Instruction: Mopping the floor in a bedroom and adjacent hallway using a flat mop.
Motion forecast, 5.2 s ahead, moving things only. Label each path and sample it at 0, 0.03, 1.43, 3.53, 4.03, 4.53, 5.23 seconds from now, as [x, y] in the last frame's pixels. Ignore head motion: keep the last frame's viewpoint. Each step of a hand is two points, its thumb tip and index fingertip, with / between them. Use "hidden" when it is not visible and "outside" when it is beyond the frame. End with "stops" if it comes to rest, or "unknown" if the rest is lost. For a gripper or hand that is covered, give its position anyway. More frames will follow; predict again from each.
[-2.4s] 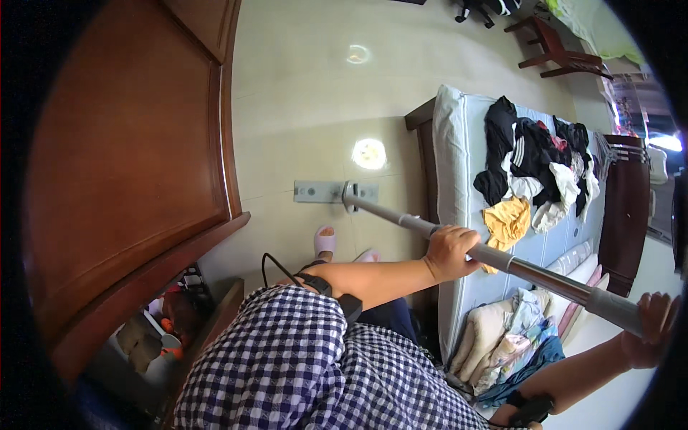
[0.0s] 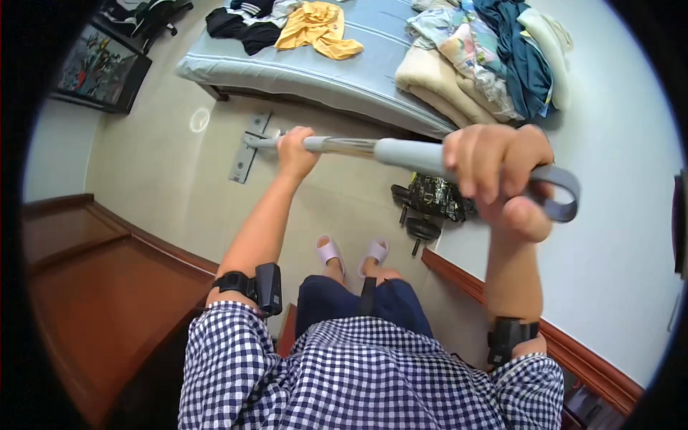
gray flat mop: [319, 144] [315, 144] [489, 277] [412, 208] [258, 180] [330, 232] [242, 262]
left hand: [324, 144]/[321, 140] [318, 143]/[314, 138] [457, 273]/[458, 266] [398, 207]/[395, 194] [280, 148]/[273, 153] [350, 202]/[344, 208] [269, 234]/[265, 238]
right hand: [531, 224]/[529, 192] [504, 215]/[509, 193] [583, 405]/[587, 405] [639, 312]/[648, 301] [401, 209]/[394, 184] [617, 111]/[614, 123] [230, 186]/[251, 161]

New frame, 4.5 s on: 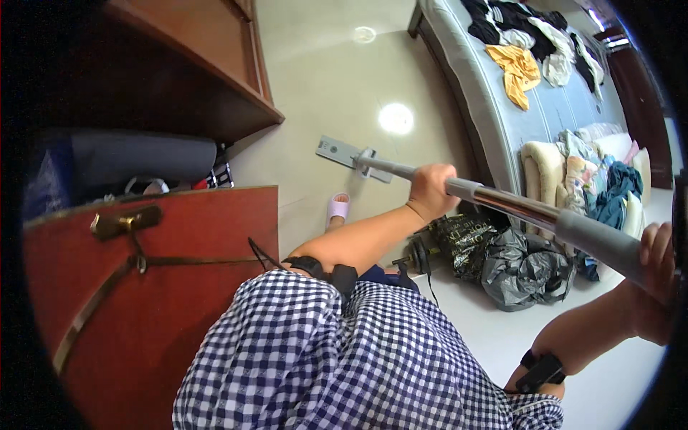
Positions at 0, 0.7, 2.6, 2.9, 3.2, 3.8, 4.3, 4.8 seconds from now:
gray flat mop: [464, 189] [344, 131] [164, 136] [163, 141] [225, 128] [198, 148] [207, 156] [222, 205]
red wooden door with brass handle: [140, 301] [140, 301] [133, 317] [131, 322] [138, 360] stops
left hand: [457, 184]/[449, 183] [362, 138]/[356, 138] [204, 229]/[200, 230] [247, 231]/[237, 228] [263, 130]/[245, 120] [237, 137]/[236, 146] [243, 145]/[243, 152] [249, 200]/[245, 202]

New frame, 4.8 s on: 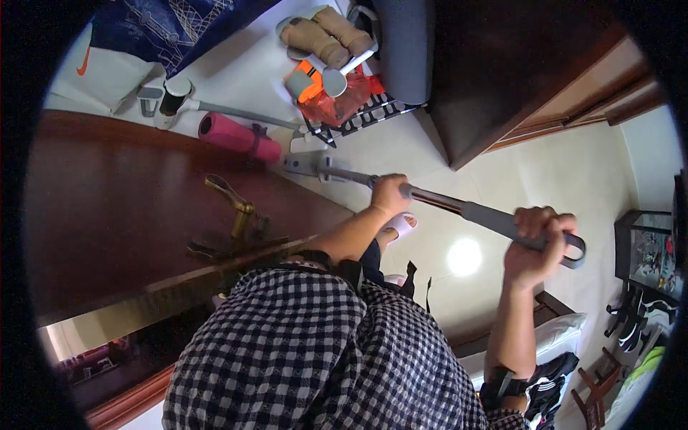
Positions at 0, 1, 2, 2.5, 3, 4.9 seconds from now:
gray flat mop: [415, 193] [466, 204] [506, 251] [490, 299] [485, 302] [343, 359]
left hand: [409, 192]/[405, 188] [469, 204]/[461, 192] [499, 258]/[501, 239] [484, 295]/[483, 288] [463, 302]/[466, 294] [344, 359]/[344, 348]
right hand: [556, 224]/[555, 229] [604, 345]/[606, 321] [613, 405]/[613, 393] outside outside unknown

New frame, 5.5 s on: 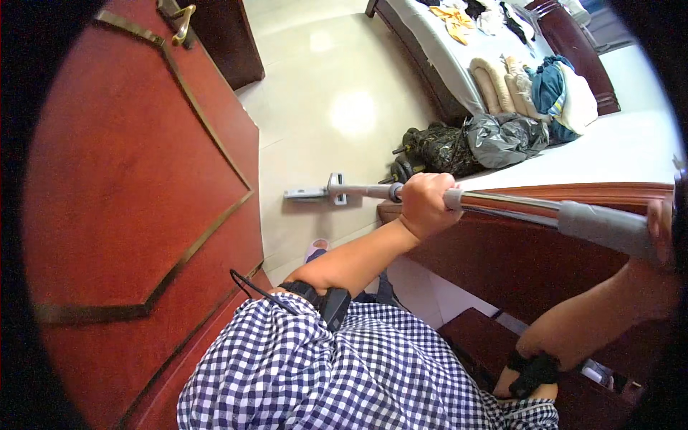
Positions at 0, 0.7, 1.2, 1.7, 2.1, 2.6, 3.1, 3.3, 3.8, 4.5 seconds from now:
gray flat mop: [460, 200] [447, 113] [484, 153] [455, 190] [302, 94] [316, 116] [355, 128] [369, 126] [365, 129] [437, 299]
left hand: [463, 190]/[448, 194] [448, 120]/[445, 115] [479, 157]/[469, 150] [442, 202]/[437, 189] [328, 112]/[320, 124] [339, 132]/[331, 146] [364, 143]/[351, 150] [369, 142]/[358, 148] [356, 149]/[352, 135] [443, 251]/[430, 250]

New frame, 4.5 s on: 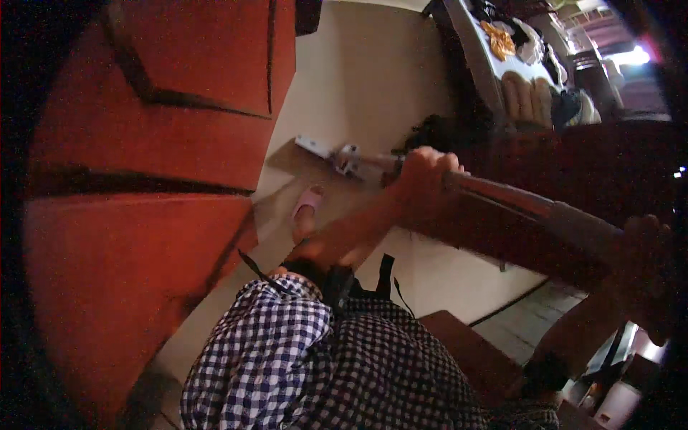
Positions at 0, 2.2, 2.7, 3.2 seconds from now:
gray flat mop: [460, 182] [415, 184] [435, 285] [440, 318]
left hand: [461, 175]/[448, 170] [409, 173]/[411, 166] [422, 277]/[425, 271] [430, 306]/[432, 302]

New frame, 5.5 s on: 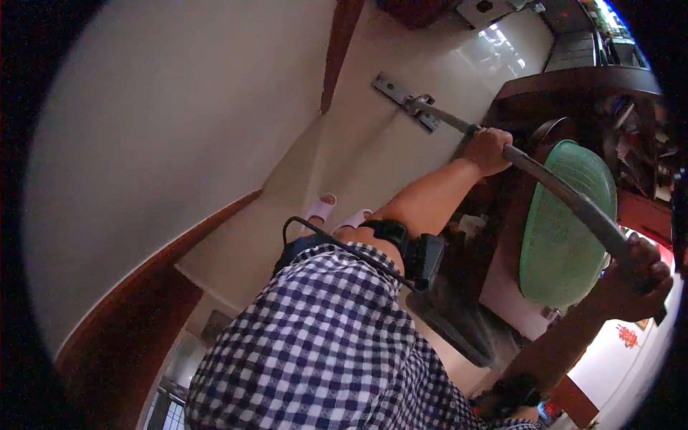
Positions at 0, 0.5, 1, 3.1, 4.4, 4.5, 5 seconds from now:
gray flat mop: [516, 157] [518, 162] [486, 190] [516, 162] [514, 200] [516, 207] [434, 214]
left hand: [515, 156]/[504, 149] [510, 171]/[499, 156] [458, 168]/[451, 162] [504, 161]/[501, 153] [497, 198]/[496, 186] [501, 214]/[500, 206] [402, 212]/[405, 205]

